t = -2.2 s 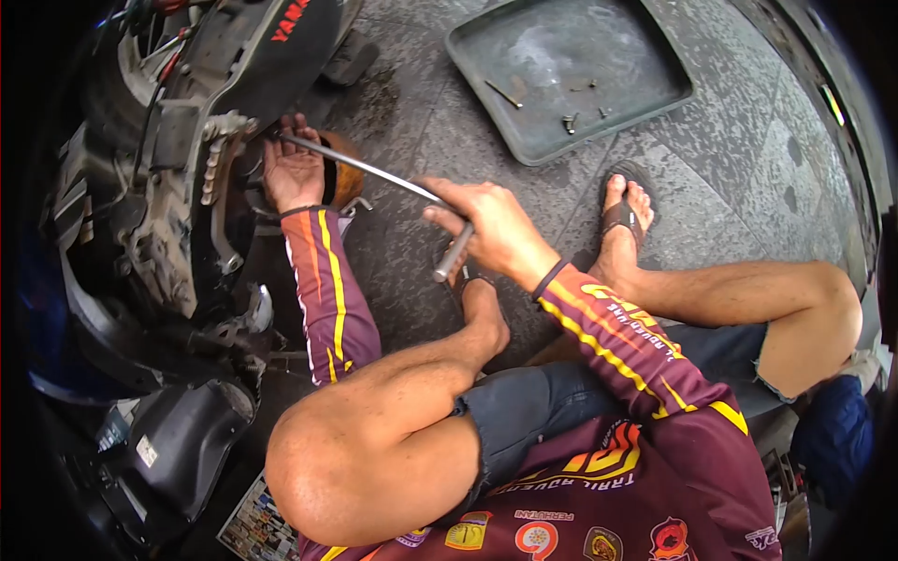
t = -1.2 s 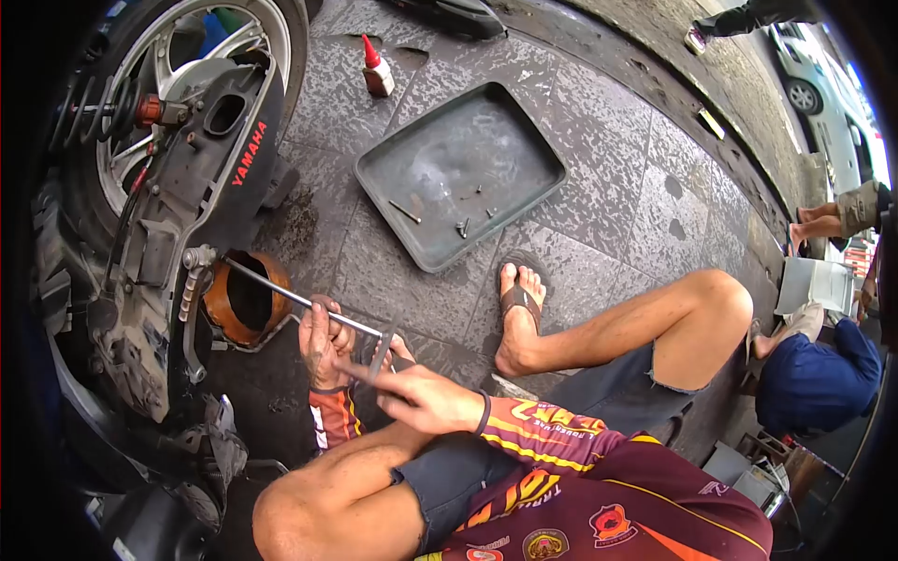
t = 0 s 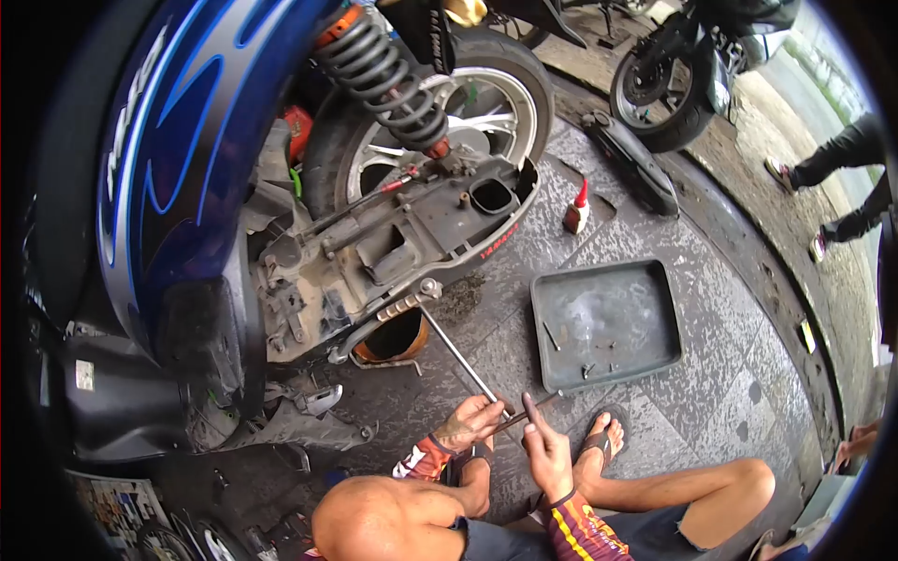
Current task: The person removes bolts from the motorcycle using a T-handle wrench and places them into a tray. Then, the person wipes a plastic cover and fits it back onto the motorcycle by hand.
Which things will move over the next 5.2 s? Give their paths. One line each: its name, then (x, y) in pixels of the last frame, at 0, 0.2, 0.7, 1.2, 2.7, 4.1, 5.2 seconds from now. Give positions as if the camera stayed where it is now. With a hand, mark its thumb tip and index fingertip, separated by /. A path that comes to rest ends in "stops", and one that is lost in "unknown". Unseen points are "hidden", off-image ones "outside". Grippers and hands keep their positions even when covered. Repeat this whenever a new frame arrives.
left hand: (500, 406)/(510, 416) (499, 403)/(505, 408) (487, 385)/(494, 393) (481, 371)/(487, 378) (476, 363)/(481, 374) (478, 379)/(484, 391) (464, 354)/(470, 365)
right hand: (525, 431)/(519, 412) (517, 433)/(527, 394) (508, 454)/(497, 433) (503, 451)/(498, 419) (501, 426)/(509, 387) (498, 421)/(490, 427) (499, 425)/(492, 383)

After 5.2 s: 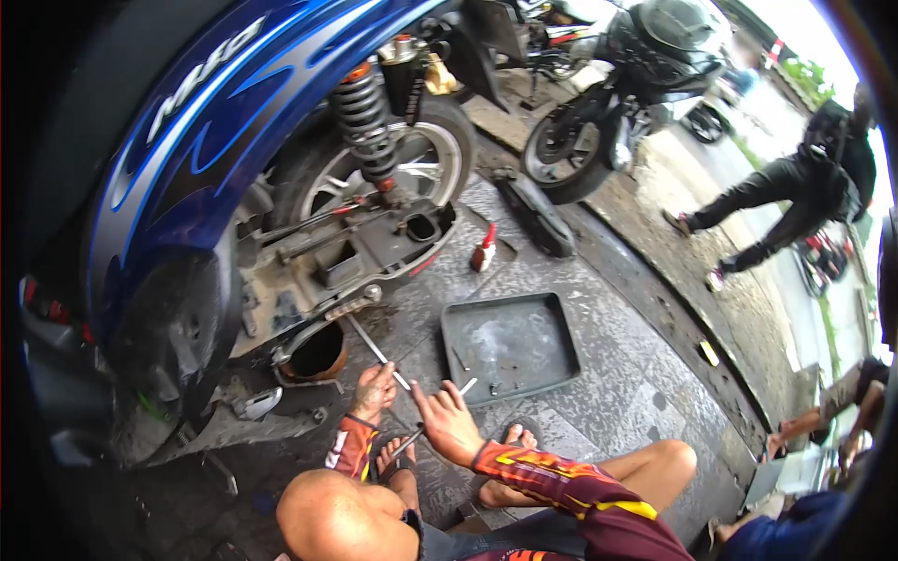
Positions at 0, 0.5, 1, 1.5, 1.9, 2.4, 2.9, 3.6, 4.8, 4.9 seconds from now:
left hand: (390, 362)/(395, 373) (382, 362)/(382, 379) (385, 361)/(381, 381) (384, 362)/(391, 375) (384, 363)/(392, 375) (383, 366)/(395, 374) (421, 431)/(418, 404) (440, 412)/(444, 386) (452, 417)/(444, 392) (455, 417)/(442, 394)
right hand: (426, 424)/(418, 383) (407, 426)/(405, 386) (454, 268)/(447, 228) (420, 268)/(402, 231) (420, 247)/(407, 208) (415, 418)/(408, 384) (408, 428)/(403, 383) (417, 429)/(417, 418) (408, 442)/(406, 416) (408, 443)/(406, 419)

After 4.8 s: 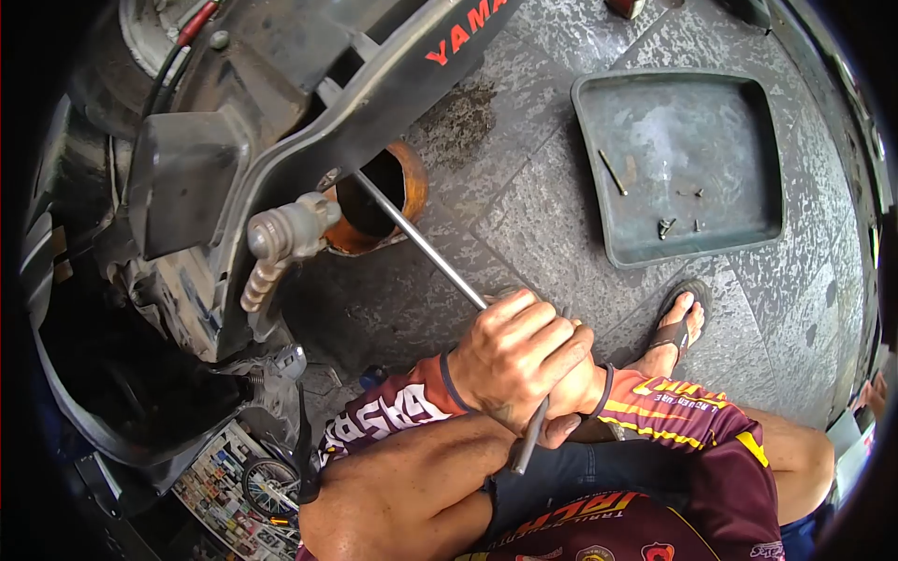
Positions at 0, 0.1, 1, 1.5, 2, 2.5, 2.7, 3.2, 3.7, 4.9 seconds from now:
steel T-handle wrench: (456, 279) (459, 282) (450, 353) (413, 359) (411, 348) (422, 375) (408, 368) (413, 362) (420, 359) (419, 352)
left hand: (583, 415)/(579, 331) (588, 418)/(576, 329) (391, 313)/(411, 273) (350, 307)/(363, 266) (350, 306)/(361, 263) (431, 389)/(465, 380) (426, 375)/(446, 379) (407, 357)/(431, 369) (412, 352)/(432, 364) (431, 348)/(442, 359)
right hand: (510, 397)/(508, 351) (511, 396)/(509, 352) (487, 401)/(486, 365) (458, 410)/(451, 372) (461, 401)/(453, 363) (464, 387)/(445, 385) (462, 477)/(453, 442) (481, 456)/(457, 430) (499, 408)/(492, 412) (507, 404)/(531, 371)

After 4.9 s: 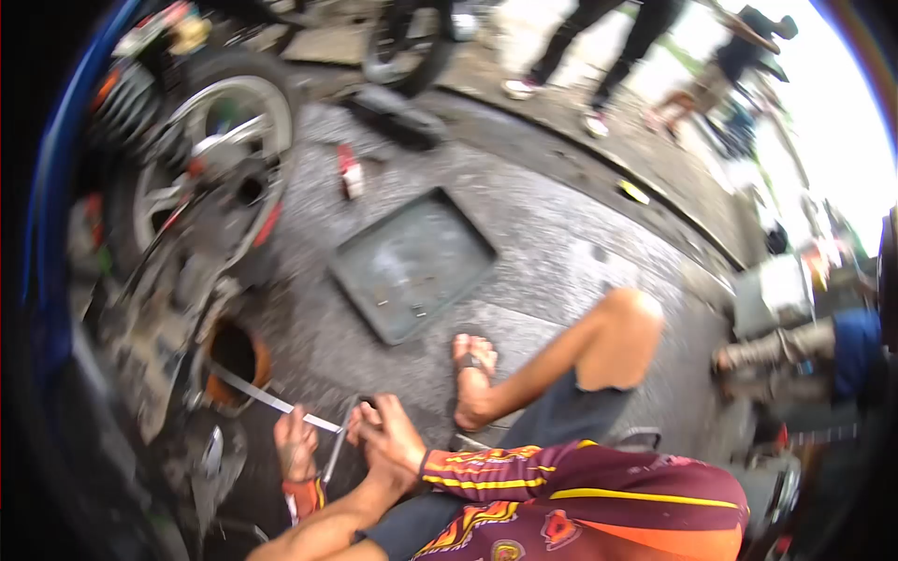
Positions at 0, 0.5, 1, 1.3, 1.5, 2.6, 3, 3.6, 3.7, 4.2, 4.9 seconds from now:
left hand: (297, 406)/(307, 416) (292, 398)/(306, 410) (293, 397)/(306, 409) (289, 397)/(302, 411) (288, 395)/(301, 411) (282, 393)/(289, 410) (287, 390)/(301, 400) (282, 393)/(293, 400) (286, 395)/(295, 401) (294, 402)/(301, 408) (273, 393)/(291, 403)
right hand: (356, 424)/(360, 399) (342, 437)/(342, 410) (341, 445)/(343, 404) (358, 423)/(367, 404) (347, 440)/(349, 392) (341, 440)/(340, 408) (354, 437)/(357, 398) (354, 461)/(349, 458) (357, 448)/(349, 437) (353, 417)/(350, 425) (344, 419)/(344, 415)

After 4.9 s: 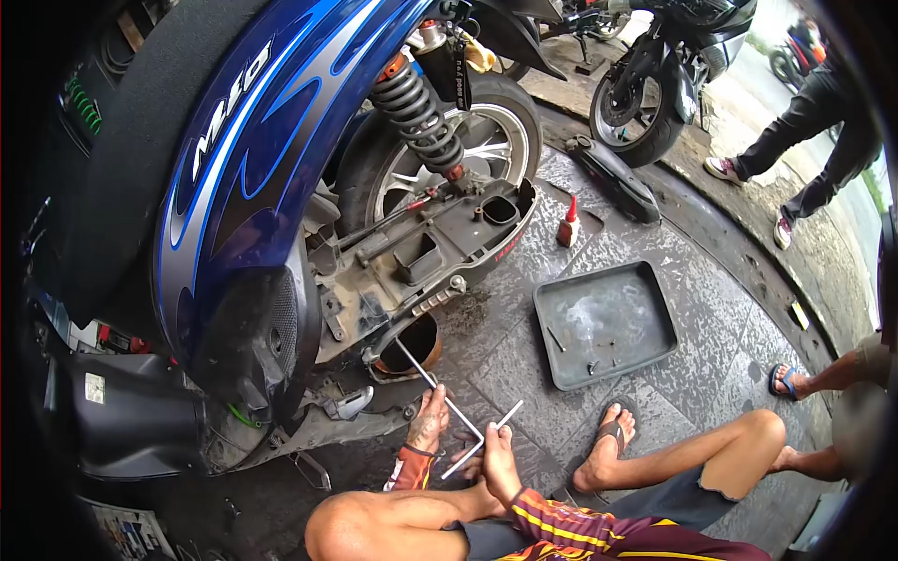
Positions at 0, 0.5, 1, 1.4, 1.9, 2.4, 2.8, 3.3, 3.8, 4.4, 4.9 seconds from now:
left hand: (441, 383)/(451, 398) (438, 384)/(440, 396) (418, 371)/(432, 381) (410, 377)/(422, 384) (474, 467)/(473, 463) (376, 338)/(387, 327) (383, 340)/(388, 329) (504, 443)/(509, 411) (501, 431)/(511, 413) (504, 422)/(508, 412) (524, 436)/(512, 390)
right hand: (488, 431)/(486, 429) (469, 454)/(481, 425) (458, 431)/(459, 411) (458, 434)/(455, 418) (459, 442)/(458, 415) (467, 438)/(462, 400) (475, 436)/(460, 391) (471, 454)/(470, 443) (467, 446)/(471, 433) (516, 420)/(500, 414) (479, 424)/(477, 402)

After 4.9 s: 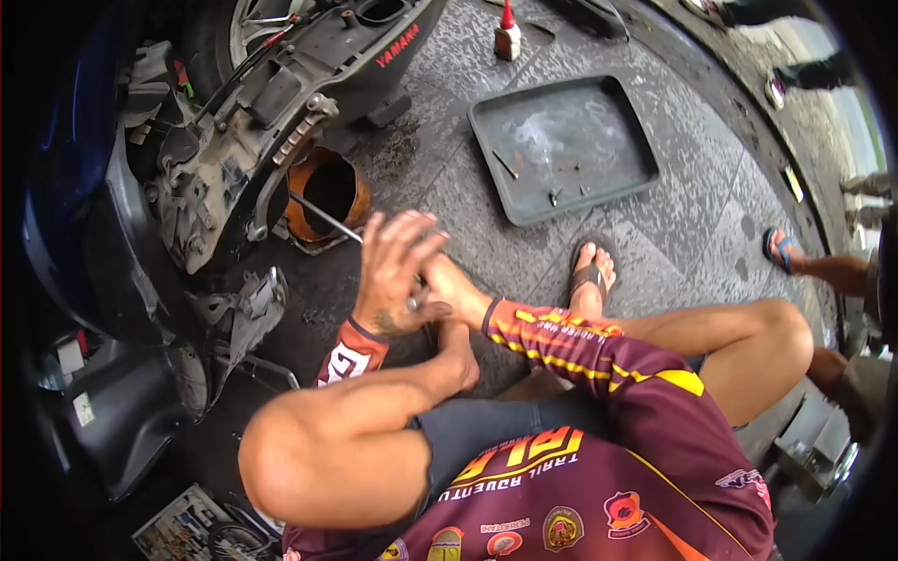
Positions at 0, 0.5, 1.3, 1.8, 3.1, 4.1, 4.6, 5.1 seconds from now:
steel T-handle wrench: (363, 241) (458, 198) (492, 126) (527, 118) (518, 88) (495, 96) (500, 109) (503, 109)
left hand: (451, 301)/(430, 235) (396, 143)/(406, 135) (434, 74)/(438, 72) (522, 109)/(528, 117) (528, 91)/(539, 107) (493, 85)/(505, 103) (488, 86)/(500, 102) (510, 97)/(521, 113)
right hand: (403, 287)/(397, 257) (489, 248)/(489, 224) (526, 158)/(520, 130) (542, 138)/(530, 133) (601, 141)/(587, 99) (572, 180)/(549, 139) (561, 171)/(571, 119) (530, 138)/(517, 155)

